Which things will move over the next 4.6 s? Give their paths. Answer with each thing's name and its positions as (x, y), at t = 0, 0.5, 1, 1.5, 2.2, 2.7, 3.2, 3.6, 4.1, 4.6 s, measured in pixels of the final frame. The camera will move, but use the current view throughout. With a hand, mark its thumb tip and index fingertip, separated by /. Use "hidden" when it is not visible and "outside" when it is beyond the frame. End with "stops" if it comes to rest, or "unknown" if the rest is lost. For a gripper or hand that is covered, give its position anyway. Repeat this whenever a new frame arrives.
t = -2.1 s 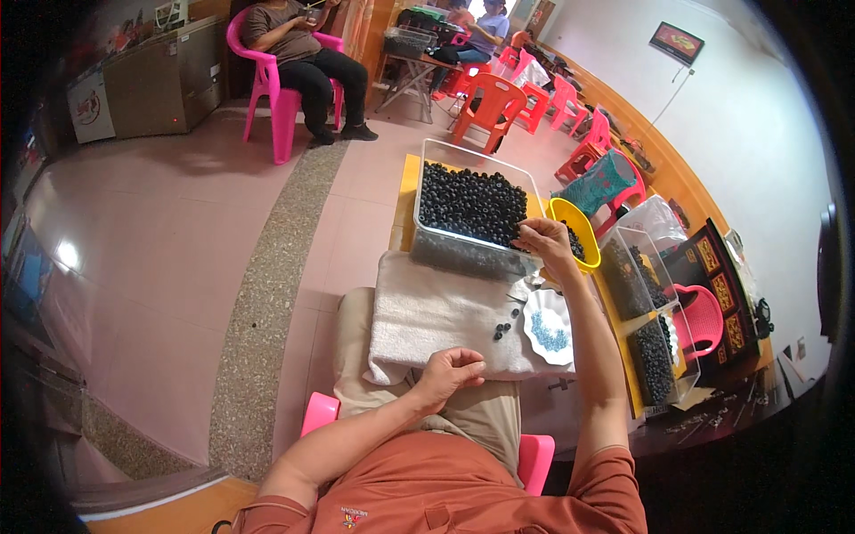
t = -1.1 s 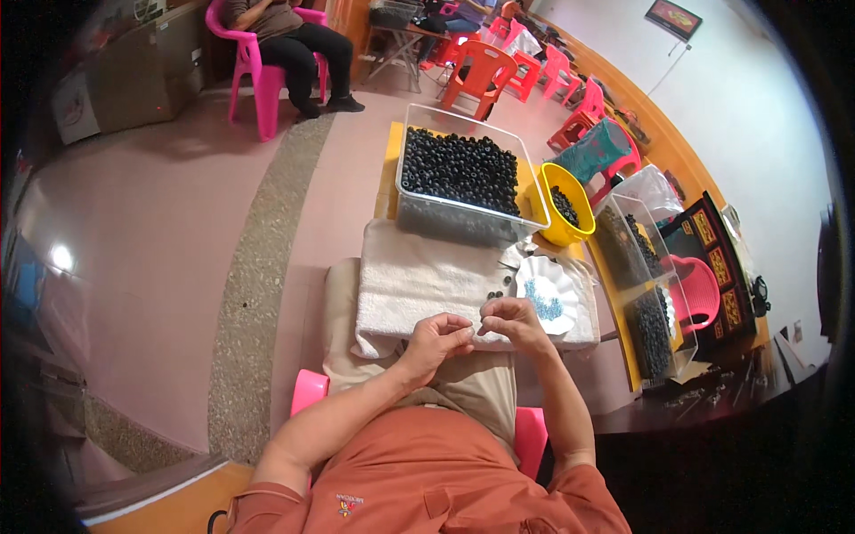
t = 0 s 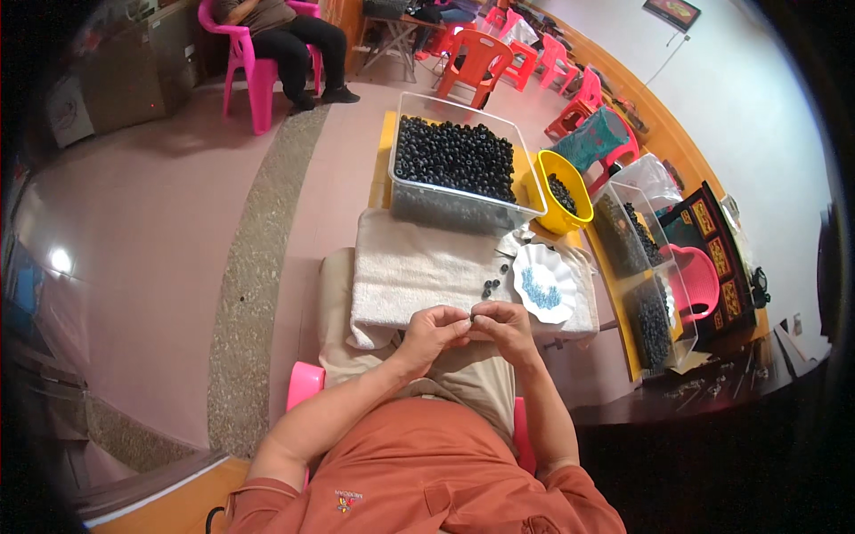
left hand: (466, 323)/(468, 319) (466, 323)/(466, 320) (467, 327)/(467, 323) (465, 328)/(462, 323) (463, 333)/(455, 327) (464, 332)/(455, 329) (466, 336)/(456, 332) stops
right hand: (477, 320)/(474, 316) (478, 319)/(474, 316) (476, 326)/(472, 321) (473, 328)/(469, 322) (465, 340)/(469, 325) (467, 341)/(473, 325) (468, 344)/(472, 331) (470, 343)/(480, 320) (505, 324)/(509, 310) (588, 197)/(593, 190)

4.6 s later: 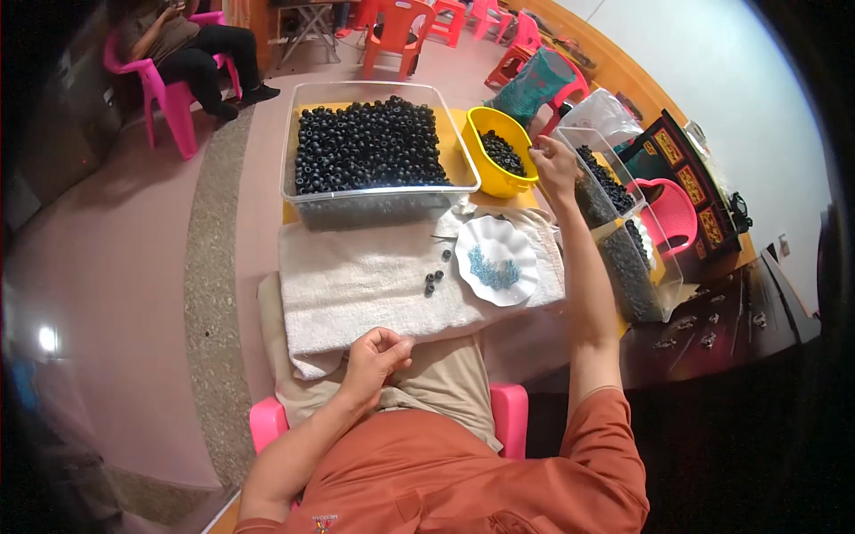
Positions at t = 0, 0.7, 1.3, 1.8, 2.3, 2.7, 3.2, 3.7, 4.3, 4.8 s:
right hand: (532, 150)/(537, 141) (481, 161)/(479, 151) (415, 183)/(408, 175) (389, 194)/(381, 191) (398, 175)/(404, 172) (427, 210)/(429, 204) (420, 231)/(418, 225) (367, 194)/(358, 195) (362, 197)/(357, 197) (367, 200)/(352, 200)

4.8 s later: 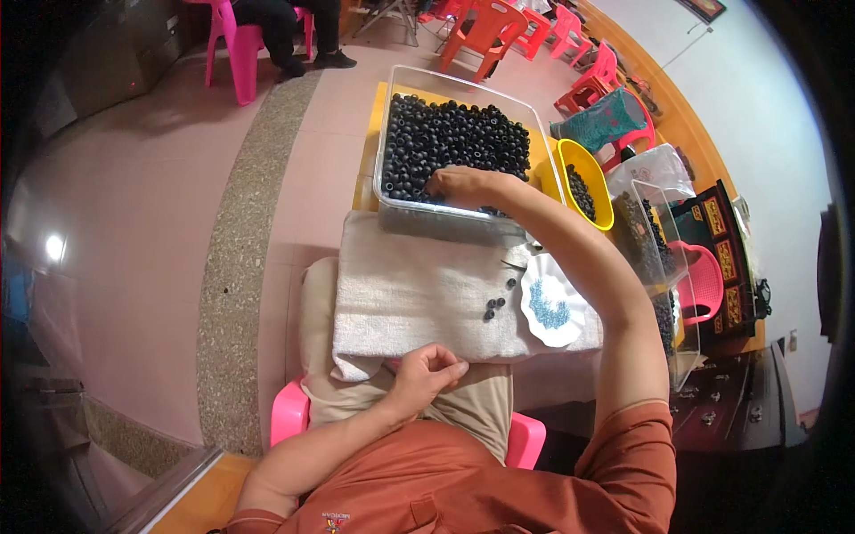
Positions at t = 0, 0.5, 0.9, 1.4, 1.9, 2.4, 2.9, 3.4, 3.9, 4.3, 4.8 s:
right hand: (439, 207)/(422, 201) (442, 205)/(434, 204) (438, 198)/(433, 194) (428, 200)/(422, 198) (426, 206)/(424, 198) (425, 203)/(420, 199) (431, 192)/(420, 179) (456, 189)/(451, 181) (455, 194)/(433, 191) (438, 167)/(437, 163) (423, 169)/(423, 158)

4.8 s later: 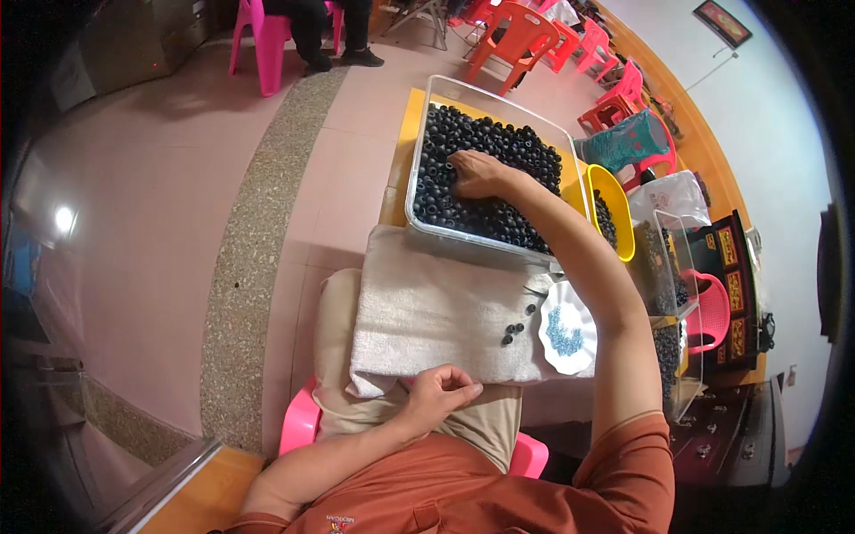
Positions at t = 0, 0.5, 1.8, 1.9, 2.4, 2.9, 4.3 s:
right hand: (455, 184)/(455, 172) (457, 186)/(458, 177) (540, 171)/(536, 170) (533, 170)/(529, 169) (532, 171)/(530, 167) (520, 174)/(520, 167) (526, 175)/(521, 171)

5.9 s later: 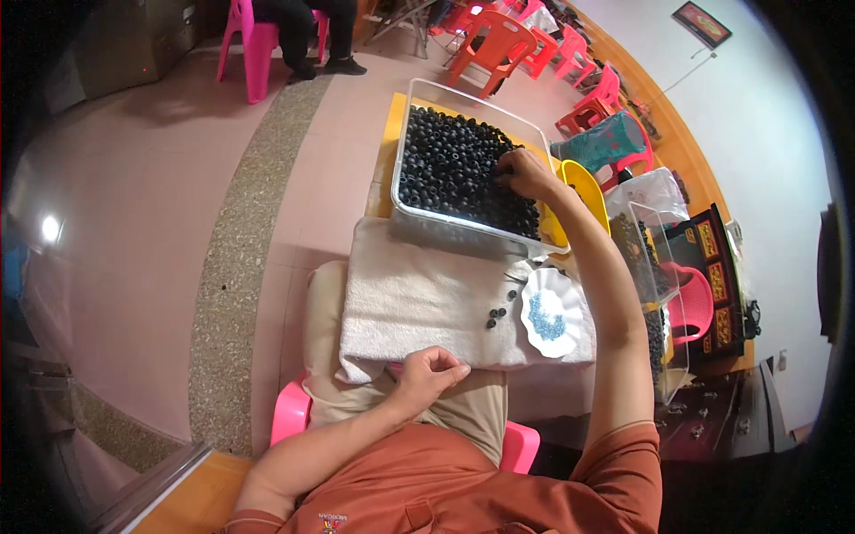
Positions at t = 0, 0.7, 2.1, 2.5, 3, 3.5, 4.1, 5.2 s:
right hand: (502, 180)/(500, 169) (500, 177)/(492, 175) (489, 183)/(483, 173) (488, 188)/(482, 175) (487, 194)/(478, 174) (492, 184)/(483, 176) (501, 184)/(493, 169) (532, 252)/(531, 242)

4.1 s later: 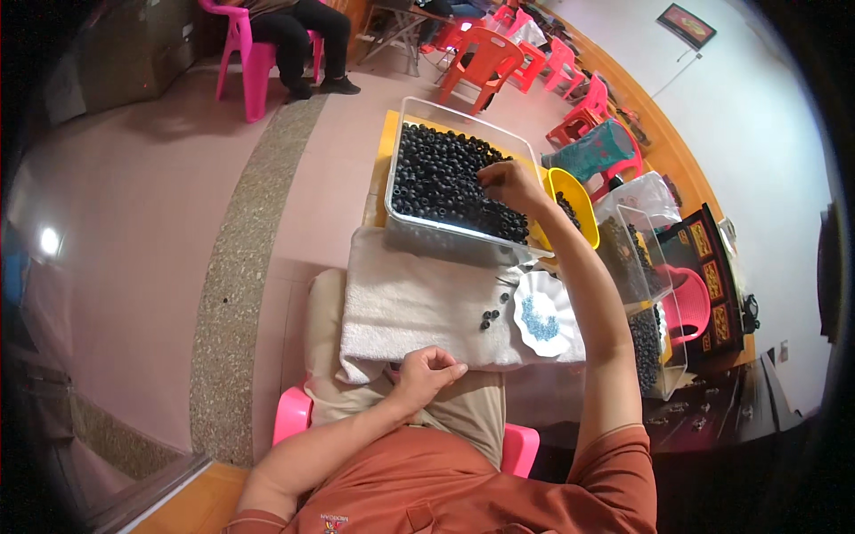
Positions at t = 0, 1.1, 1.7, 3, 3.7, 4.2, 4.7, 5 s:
black bead: hidden (516, 243) (476, 365) (511, 377) (510, 377) (509, 377) (481, 351) (480, 352)
black bead: (484, 326) (484, 326) (484, 326) hidden (477, 337) (469, 333) (473, 342) (474, 344)
left hand: (464, 368)/(457, 367) (460, 361)/(455, 359) (467, 369)/(468, 368) (479, 329)/(481, 320) (477, 342)/(475, 338) (464, 334)/(463, 327) (465, 342)/(464, 338) (468, 348)/(468, 345)
right hand: (490, 193)/(482, 180) (519, 253)/(518, 243) (478, 368)/(480, 361) (510, 385)/(511, 375) (513, 383)/(512, 375) (511, 381)/(509, 374) (480, 363)/(484, 347) (483, 358)/(484, 346)

